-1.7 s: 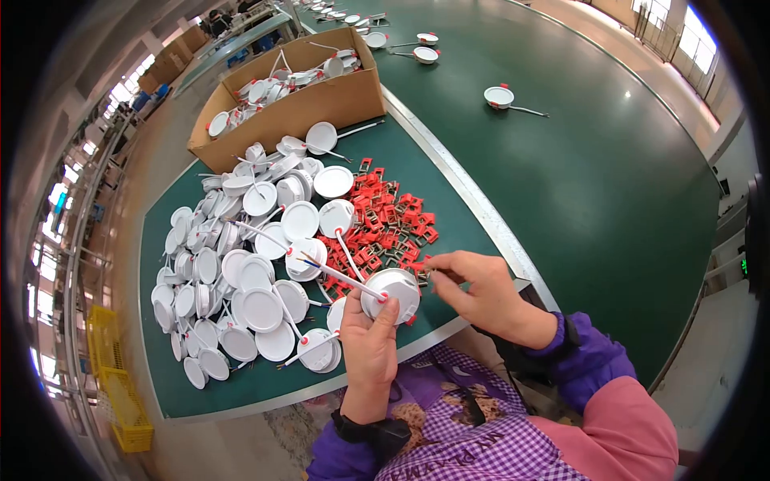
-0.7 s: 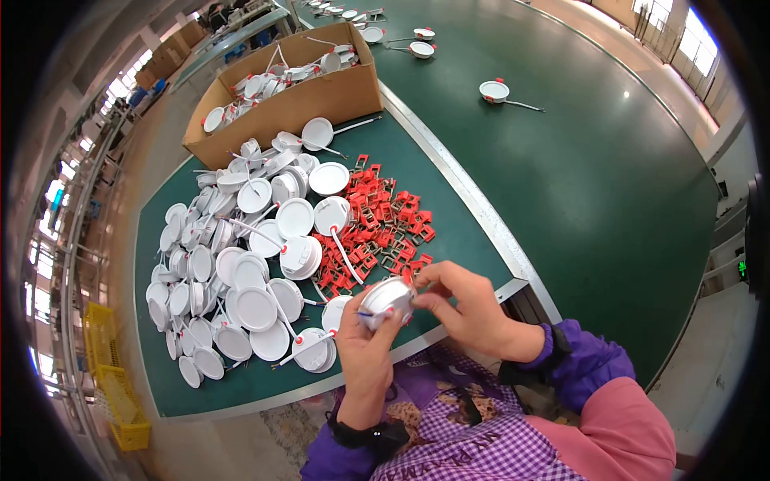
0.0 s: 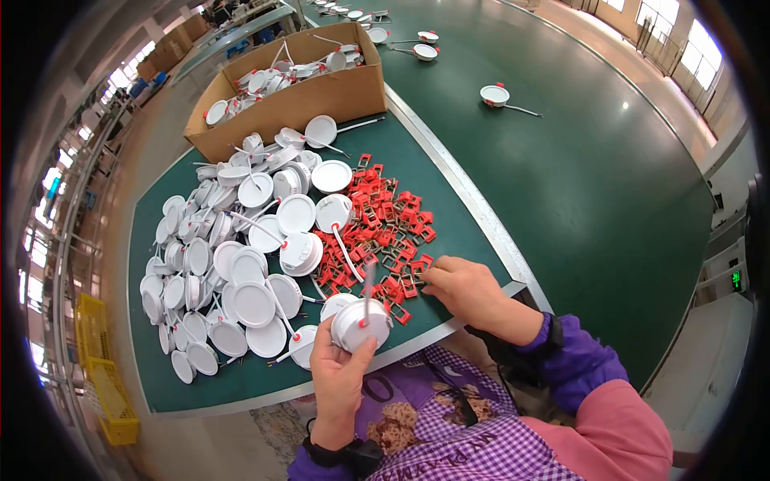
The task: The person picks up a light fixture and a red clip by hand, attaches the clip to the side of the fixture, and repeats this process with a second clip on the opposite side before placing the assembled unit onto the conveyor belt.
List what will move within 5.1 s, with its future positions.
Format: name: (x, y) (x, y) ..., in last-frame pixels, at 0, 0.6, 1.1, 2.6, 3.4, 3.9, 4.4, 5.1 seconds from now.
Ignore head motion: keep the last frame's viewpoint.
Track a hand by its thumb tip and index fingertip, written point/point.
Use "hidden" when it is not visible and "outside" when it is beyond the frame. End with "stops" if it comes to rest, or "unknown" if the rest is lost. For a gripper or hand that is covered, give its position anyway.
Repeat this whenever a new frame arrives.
white round light fixture with cable: (361, 325) (390, 322) (394, 310) (384, 337) (525, 134) stops
white round light fixture with cable: (338, 309) (338, 309) (338, 309) (338, 309) (338, 309) (371, 315) (374, 302) (386, 308)
red spring clip: (407, 317) (408, 350) hidden hidden (520, 132) (520, 132) hidden hidden
red spring clip: (420, 272) (433, 245) (409, 285) (394, 311) (554, 147) (554, 147) hidden hidden
red spring clip: hidden (427, 264) (427, 264) (427, 264) (424, 270) (422, 273) (411, 279) (401, 287)
left hand: (372, 339)/(349, 310) (379, 333)/(377, 298) (411, 320)/(396, 296) (393, 350)/(384, 324) (340, 341)/(339, 328) (351, 317)/(349, 316) (388, 311)/(354, 287) (405, 311)/(388, 292)
right hand: (429, 291)/(428, 279) (442, 261)/(450, 251) (428, 297)/(423, 287) (401, 327)/(391, 303) (423, 292)/(425, 283) (436, 272)/(440, 266) (424, 285)/(423, 273) (421, 308)/(411, 295)

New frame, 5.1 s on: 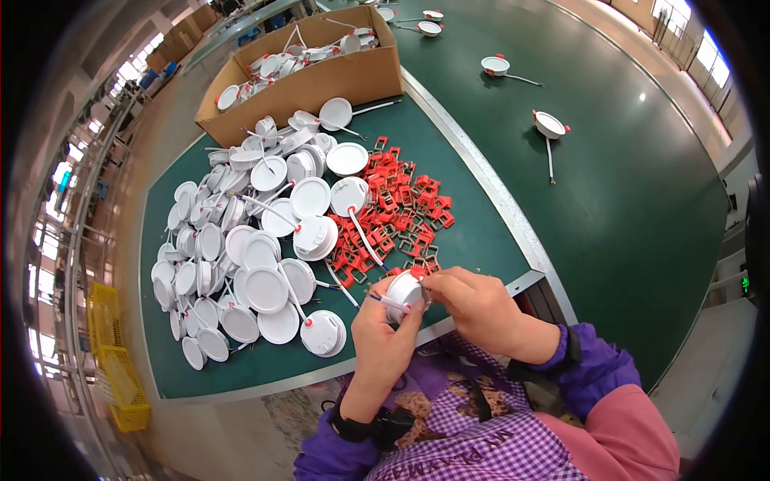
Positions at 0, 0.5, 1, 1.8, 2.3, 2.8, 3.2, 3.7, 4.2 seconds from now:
white round light fixture with cable: (402, 296) (404, 302) (402, 327) (394, 346) (365, 336) (388, 330) (382, 322) (397, 304) (400, 310)
red spring clip: (419, 274) (421, 279) (415, 300) (401, 321) hidden hidden hidden hidden hidden
red spring clip: hidden hidden hidden hidden (435, 273) (437, 260) (431, 259) (421, 280) (420, 279)
left hand: (422, 300)/(404, 279) (419, 305)/(404, 285) (414, 332)/(402, 311) (406, 355)/(392, 330) (371, 350)/(349, 318) (384, 338)/(378, 303) (398, 329)/(385, 305) (410, 311)/(397, 292) (418, 318)/(407, 299)
right hand: (438, 297)/(429, 283) (438, 302)/(427, 285) (437, 332)/(424, 313) (412, 340)/(406, 308) (454, 273)/(440, 267) (452, 275)/(444, 267) (445, 262)/(443, 255) (436, 294)/(436, 283) (435, 303)/(436, 292)

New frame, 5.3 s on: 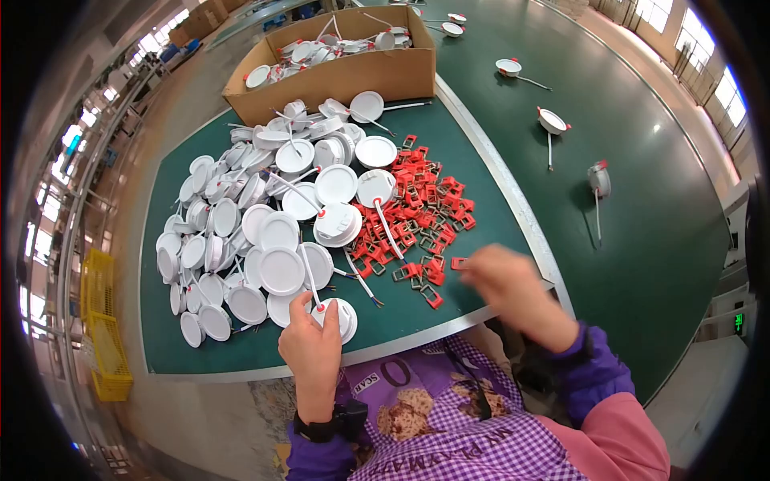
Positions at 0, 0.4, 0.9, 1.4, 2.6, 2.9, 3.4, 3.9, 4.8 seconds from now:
white round light fixture with cable: (336, 321) (347, 327) (391, 326) (410, 305) (409, 318) (402, 321) (394, 315) (420, 306) (428, 300)
red spring clip: (431, 296) (427, 286) (439, 281) (433, 288) (436, 297) (426, 303) (414, 338) hidden hidden
red spring clip: (460, 263) (460, 263) (460, 263) (460, 263) (460, 263) (460, 263) (463, 260) (444, 284) (446, 277)
left hand: (330, 306)/(310, 298) (342, 306)/(335, 308) (372, 308)/(370, 291) (415, 308)/(400, 289) (421, 327)/(409, 304) (415, 333)/(404, 307) (388, 315)/(385, 290) (436, 313)/(422, 293) (446, 307)/(432, 284)
right hand: (469, 279)/(471, 267) (434, 310)/(433, 291) (446, 301)/(444, 283) (444, 300)/(446, 287) (437, 315)/(437, 283) (450, 307)/(443, 274) (478, 270)/(476, 261) (455, 299)/(457, 289) (459, 300)/(460, 286)

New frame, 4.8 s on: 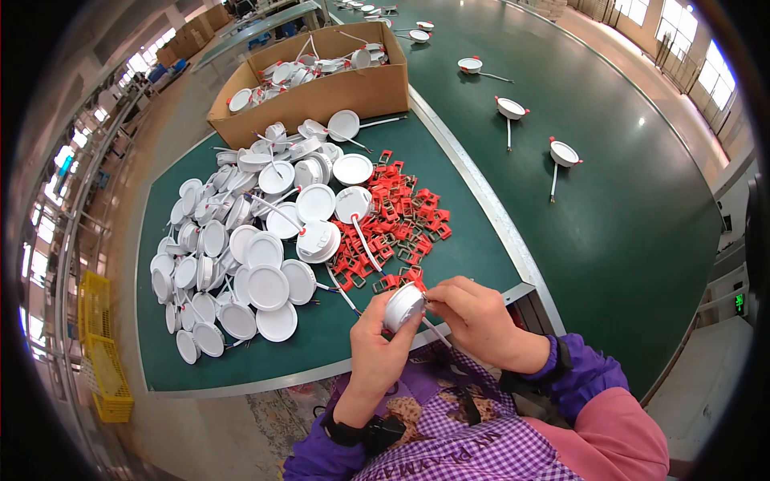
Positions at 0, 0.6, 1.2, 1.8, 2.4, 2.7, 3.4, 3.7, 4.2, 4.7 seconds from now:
white round light fixture with cable: (404, 309) (400, 318) (544, 103) stops
white round light fixture with cable: (267, 287) (267, 287) (269, 287) (268, 296) (347, 311) (392, 304) (390, 301) (400, 304) (395, 298) (398, 291)
red spring clip: hidden hidden hidden (425, 272) (446, 260) (418, 280) (412, 283) (424, 283) (417, 277) (421, 273)
left hand: (421, 315)/(407, 293) (423, 330)/(412, 300) (282, 302)/(266, 263) (288, 297)/(282, 258) (347, 312)/(345, 271) (396, 310)/(382, 287) (397, 307)/(378, 290) (410, 311)/(393, 292) (403, 305)/(383, 288) (407, 297)/(385, 281)
right hand: (434, 307)/(433, 294) (434, 309)/(424, 278) (419, 295)/(408, 277) (435, 293)/(424, 282) (448, 258)/(451, 249) (432, 289)/(433, 276) (428, 300)/(422, 288) (435, 294)/(431, 281) stops

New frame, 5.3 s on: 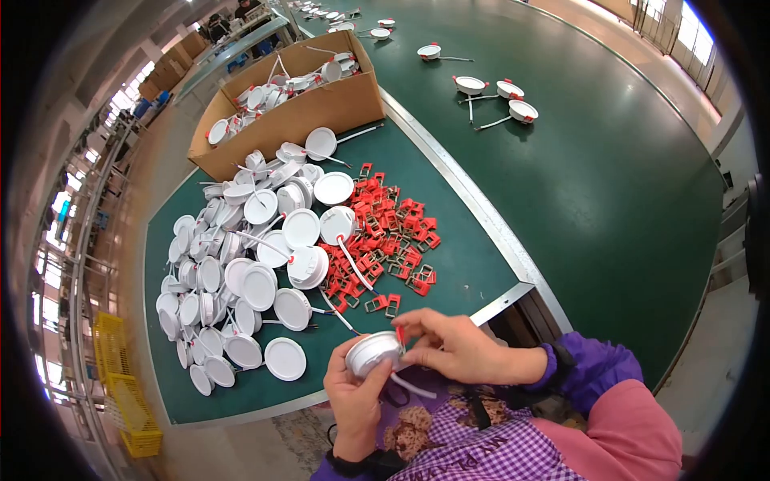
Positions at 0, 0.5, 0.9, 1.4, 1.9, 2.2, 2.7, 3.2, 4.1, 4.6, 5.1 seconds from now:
white round light fixture with cable: (374, 355) (374, 370) (338, 361) (357, 347) (366, 333) (366, 334) (373, 337) (351, 360) (505, 175) stops
white round light fixture with cable: (285, 358) (285, 358) (285, 358) (285, 358) (285, 358) (285, 358) (285, 358) (285, 358) (281, 354) (339, 339) (380, 323)
red spring clip: (399, 334) (394, 353) (321, 336) hidden hidden hidden hidden hidden hidden hidden hidden
red spring clip: hidden (416, 287) (413, 286) (408, 296) (397, 306) (397, 305) (402, 305) (394, 327) hidden hidden hidden
red spring clip: hidden hidden hidden hidden hidden hidden hidden (419, 282) (420, 282) (414, 289) (396, 305)
left hand: (387, 358)/(366, 341) (398, 371)/(381, 345) (330, 356)/(317, 329) (367, 341)/(359, 329) (390, 332)/(371, 316) (393, 334)/(369, 317) (399, 335)/(383, 322) (390, 364)/(375, 347) (304, 364)/(277, 342) (328, 347)/(333, 326) (381, 331)/(377, 316)
right hand: (408, 355)/(400, 322) (405, 357)/(396, 329) (416, 293)/(411, 277) (415, 299)/(415, 287) (413, 322)/(413, 308) (413, 324)/(411, 311) (414, 322)/(415, 309) (405, 346)/(391, 312) (422, 291)/(430, 269) (419, 287)/(420, 277) (411, 320)/(408, 308)

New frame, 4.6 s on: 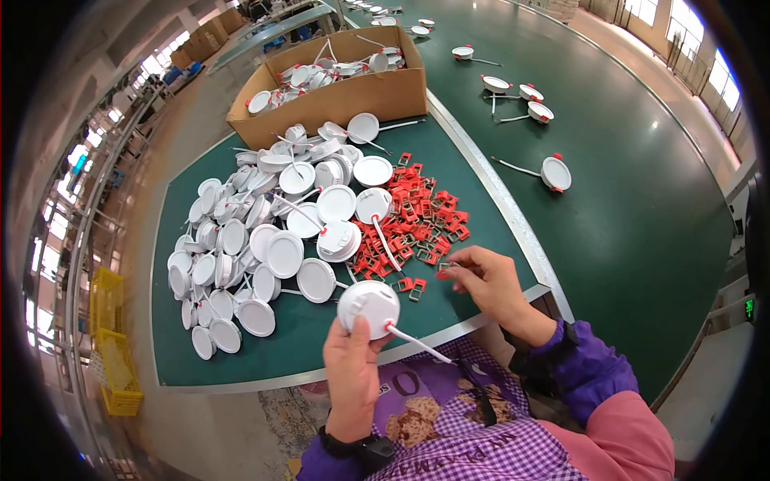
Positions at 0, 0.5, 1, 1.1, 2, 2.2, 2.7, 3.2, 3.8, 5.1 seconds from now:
white round light fixture with cable: (368, 310) (408, 300) (417, 301) (420, 305) (401, 344) (379, 326) (388, 314) (408, 305) (408, 304) (528, 170)
red spring clip: (445, 272) (429, 283) (435, 279) (436, 281) (385, 324) (354, 306) hidden hidden hidden hidden
red spring clip: hidden (452, 266) (452, 266) (452, 266) (446, 267) (444, 269) (438, 275) (430, 282) (426, 285) hidden
left hand: (357, 317)/(362, 298) (408, 309)/(404, 295) (425, 315)/(416, 296) (425, 318)/(416, 301) (400, 341)/(386, 310) (361, 319)/(346, 300) (383, 322)/(373, 311) (411, 317)/(399, 302) (419, 317)/(405, 301) (331, 294)/(312, 257)
right hand: (449, 271)/(451, 262) (440, 300)/(439, 288) (445, 298)/(449, 289) (446, 295)/(447, 281) (449, 274)/(451, 263) (448, 279)/(451, 268) (468, 289)/(469, 283) (448, 288)/(450, 279) (441, 306)/(438, 295) (448, 275)/(444, 263)

